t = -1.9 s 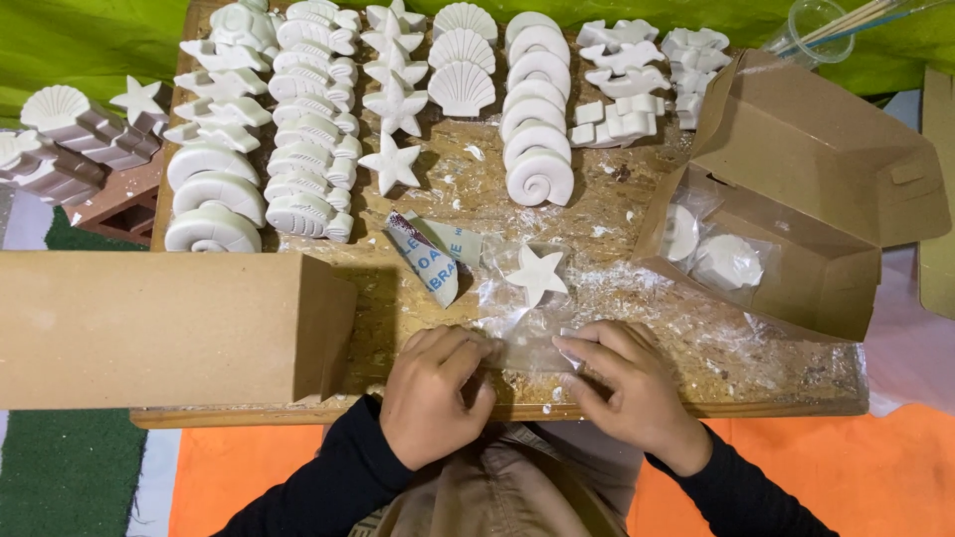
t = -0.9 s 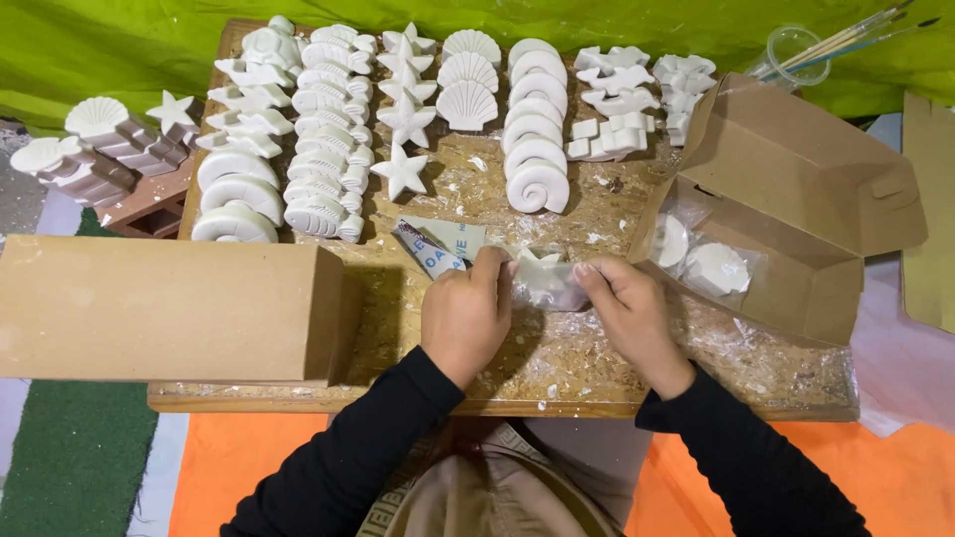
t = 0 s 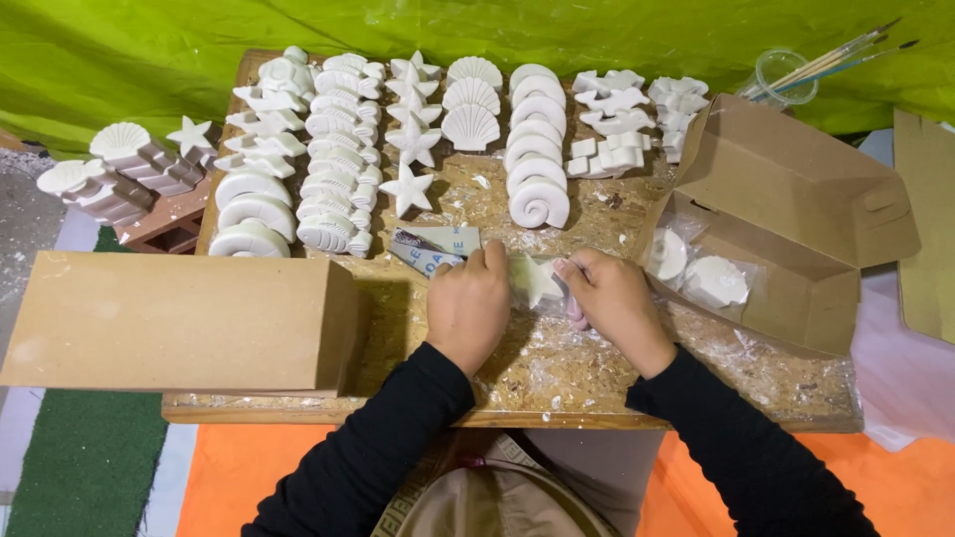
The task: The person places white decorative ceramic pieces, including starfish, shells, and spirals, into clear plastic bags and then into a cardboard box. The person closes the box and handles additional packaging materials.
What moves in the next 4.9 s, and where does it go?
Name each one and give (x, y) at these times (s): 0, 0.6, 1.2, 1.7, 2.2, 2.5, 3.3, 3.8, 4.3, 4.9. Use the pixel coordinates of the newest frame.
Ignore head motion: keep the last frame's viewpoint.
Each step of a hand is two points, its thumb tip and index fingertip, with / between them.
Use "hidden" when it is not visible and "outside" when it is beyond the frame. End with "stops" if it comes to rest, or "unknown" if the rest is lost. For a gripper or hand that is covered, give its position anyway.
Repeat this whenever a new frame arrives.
white starfish in clear plastic bag: (537, 282) (552, 275) (553, 275) (547, 285) (548, 293) (558, 325) (663, 329) (817, 289) (790, 310) (782, 306)
left hand: (492, 267)/(493, 263) (527, 299)/(540, 271) (517, 285)/(532, 261) (520, 296)/(531, 255) (525, 309)/(533, 264) (537, 303)/(544, 293) (570, 345)/(591, 335) (549, 333)/(559, 317) (540, 328)/(556, 309) (538, 335)/(555, 304)
right hand: (566, 267)/(562, 286) (560, 271)/(563, 261) (542, 292)/(553, 261) (537, 299)/(553, 279) (541, 315)/(546, 283) (551, 347)/(554, 309) (667, 354)/(653, 314) (821, 302)/(819, 271) (801, 311)/(757, 290) (781, 305)/(753, 273)

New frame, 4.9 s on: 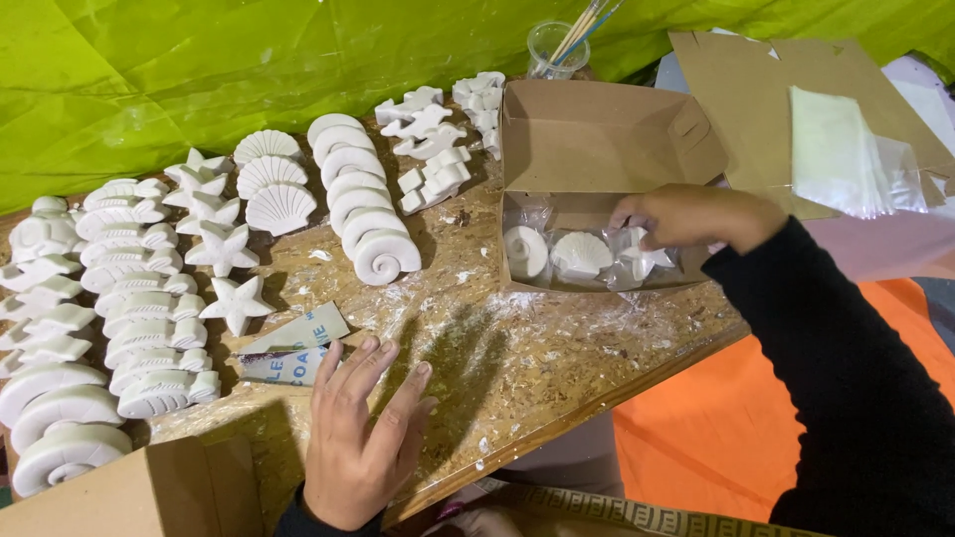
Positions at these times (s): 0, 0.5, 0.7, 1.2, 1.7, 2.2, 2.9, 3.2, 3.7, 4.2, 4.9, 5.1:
white starfish in clear plastic bag: (643, 255) (633, 257) (591, 304) stops
brown cardboard box with hinged lid: (601, 192) (601, 192) (603, 195) (578, 213) (539, 253) stops
blue paintbrush: (588, 31) (588, 31) (588, 31) (588, 31) (588, 31) (592, 25) outside (599, 191) (569, 238) (544, 276) stops
left hand: (428, 399)/(422, 369) (433, 398)/(429, 373) (434, 398)/(429, 375) (431, 401)/(429, 382) (434, 427)/(425, 381) (424, 389)/(421, 374) (422, 403)/(418, 382) (415, 407)/(421, 391) (425, 409)/(423, 393) (440, 452)/(424, 392) (426, 409)/(428, 390) (426, 407)/(429, 388)
right hand: (646, 250)/(614, 229) (638, 253)/(616, 232) (558, 311)/(552, 280) (524, 329)/(514, 321) (524, 293)/(516, 293) (611, 9)/(618, 18) outside (657, 184)/(614, 194) (529, 281)/(514, 284) (555, 44)/(555, 59) (551, 58)/(558, 62) (563, 59)/(563, 50)

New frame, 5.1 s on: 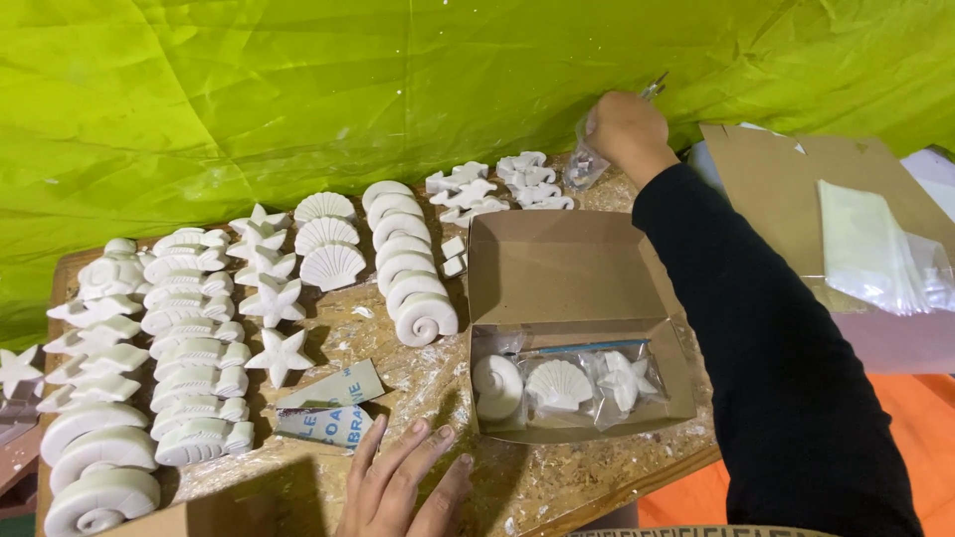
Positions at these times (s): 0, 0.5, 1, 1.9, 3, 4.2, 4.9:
brown cardboard box with hinged lid: (576, 325) (576, 325) (576, 325) (576, 325) (597, 338) (607, 378) (592, 380)
wooden paintbrush: (642, 98) (622, 103) (563, 356) (567, 356) (567, 356) hidden hidden
left hand: (468, 478)/(472, 458) (481, 533)/(465, 456) (460, 474)/(464, 467) (477, 312)/(435, 286) (475, 351)/(471, 287) (464, 395)/(498, 338) (471, 439)/(514, 397)
right hand: (603, 142)/(605, 135) (613, 115)/(610, 120) (591, 360)/(595, 356) (699, 227)/(695, 221) (690, 339)/(742, 266) (699, 377)/(741, 333) (694, 419)/(700, 385)

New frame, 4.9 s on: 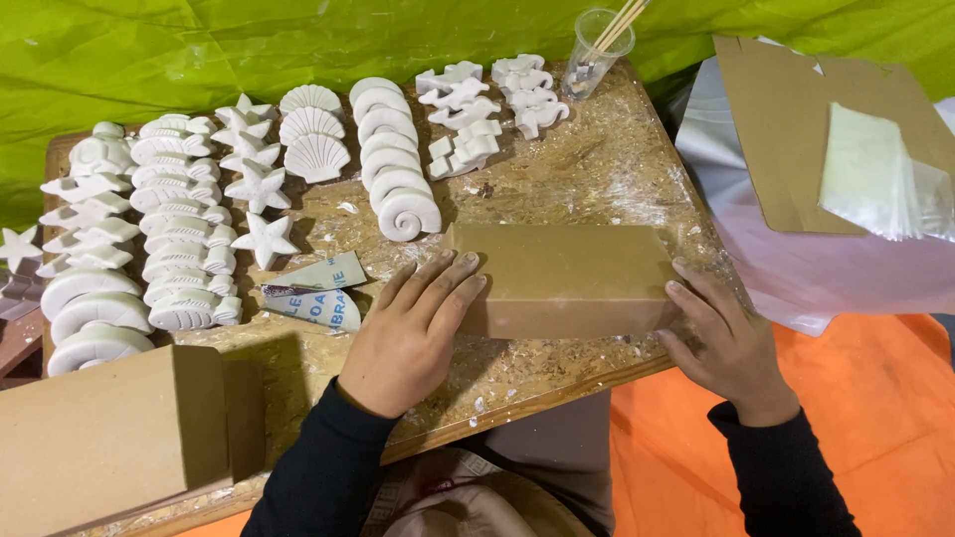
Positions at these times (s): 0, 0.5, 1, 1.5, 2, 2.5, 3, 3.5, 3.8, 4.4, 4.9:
brown cardboard box with hinged lid: (564, 279) (558, 280) (555, 276) (553, 275) (555, 278) (556, 277) (562, 277) (578, 287) (564, 283) (537, 283) (169, 345)
left hand: (439, 318)/(480, 278) (451, 328)/(474, 292) (442, 337)/(471, 301) (466, 342)/(468, 302) (462, 317)/(441, 287) (465, 311)/(452, 291) (462, 311)/(447, 291) (453, 306)/(441, 284) (427, 307)/(421, 269) (377, 331)/(371, 288) outside
right hand: (660, 321)/(668, 284) (640, 339)/(653, 296) (647, 324)/(648, 306) (651, 325)/(649, 306) (649, 293)/(646, 286) (654, 295)/(637, 279) (657, 303)/(646, 250) (689, 303)/(667, 277) (675, 301)/(682, 309) (651, 328)/(651, 281) (343, 335)/(330, 259)

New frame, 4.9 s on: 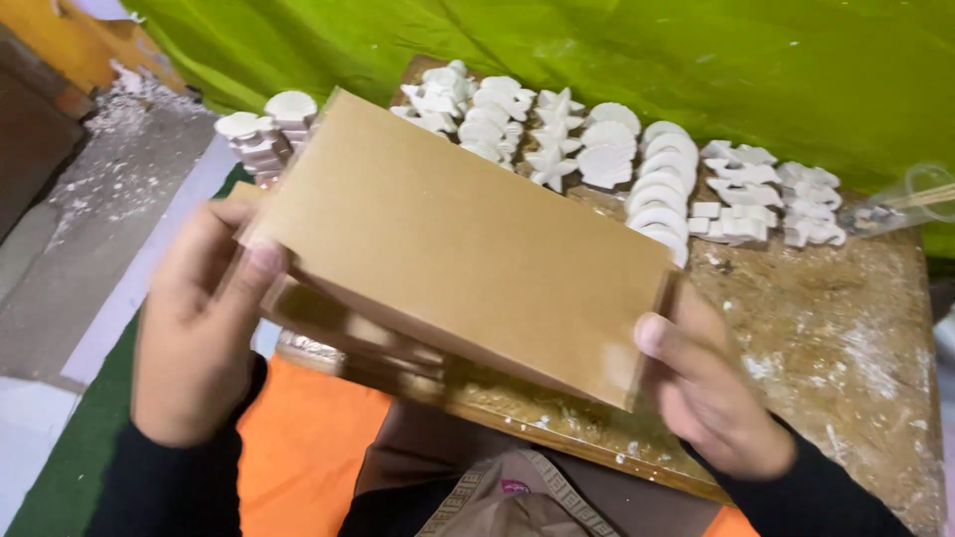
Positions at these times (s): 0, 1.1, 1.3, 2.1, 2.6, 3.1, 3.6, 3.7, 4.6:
brown cardboard box with hinged lid: (463, 251) (315, 253) (309, 254) (324, 279) (324, 279) (324, 279) (324, 279) (324, 279) hidden
left hand: (275, 242)/(288, 232) (144, 257)/(177, 265) (149, 255)/(178, 244) (638, 471)/(640, 475) (663, 361)/(673, 353) (686, 360)/(664, 363) (695, 363)/(676, 363) (680, 367)/(675, 364) (660, 367)/(662, 344)
right hand: (642, 329)/(621, 258) (460, 282)/(461, 231) (461, 290)/(457, 246) (709, 332)/(697, 324) (742, 348)/(738, 332) (723, 317)/(723, 313) (734, 310)/(742, 297) (901, 313)/(901, 306) outside

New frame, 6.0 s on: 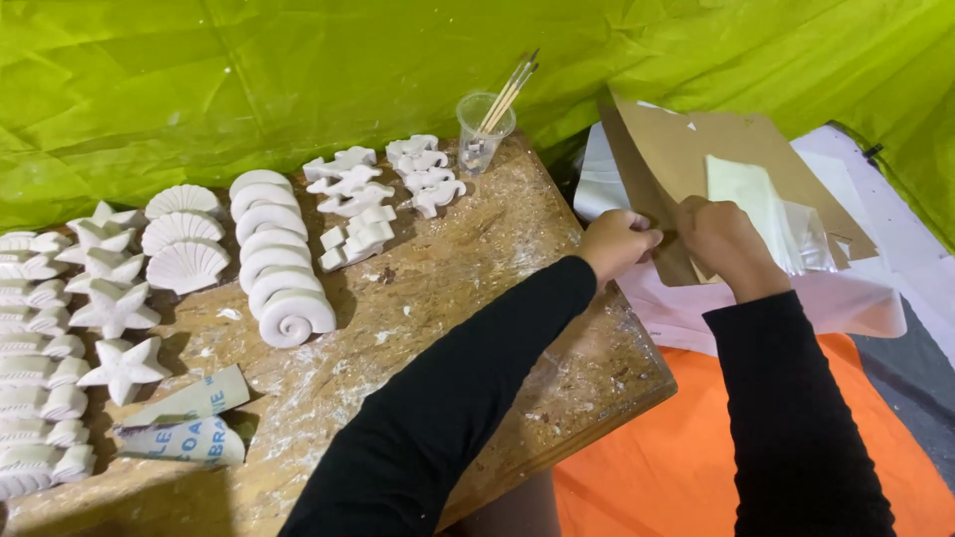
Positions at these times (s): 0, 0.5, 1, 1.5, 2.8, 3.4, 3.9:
flat cardboard box blank: (716, 186) (728, 185) (743, 191) (750, 168) (731, 171) stops
stack of clear plastic bags: (764, 213) (760, 209) (763, 208) (768, 194) (735, 193) (735, 197) (742, 199)
left hand: (663, 235)/(649, 230) (690, 219)/(661, 198) (694, 211)/(695, 187) (695, 186)/(701, 162) (664, 167)/(664, 123) (671, 156)/(670, 109) (664, 160)/(677, 120)
right hand: (690, 227)/(701, 222) (719, 207)/(728, 192) (715, 221)/(731, 194) (742, 213)/(731, 180) (713, 250)/(701, 211) (718, 264)/(707, 244) (749, 258)/(731, 242)

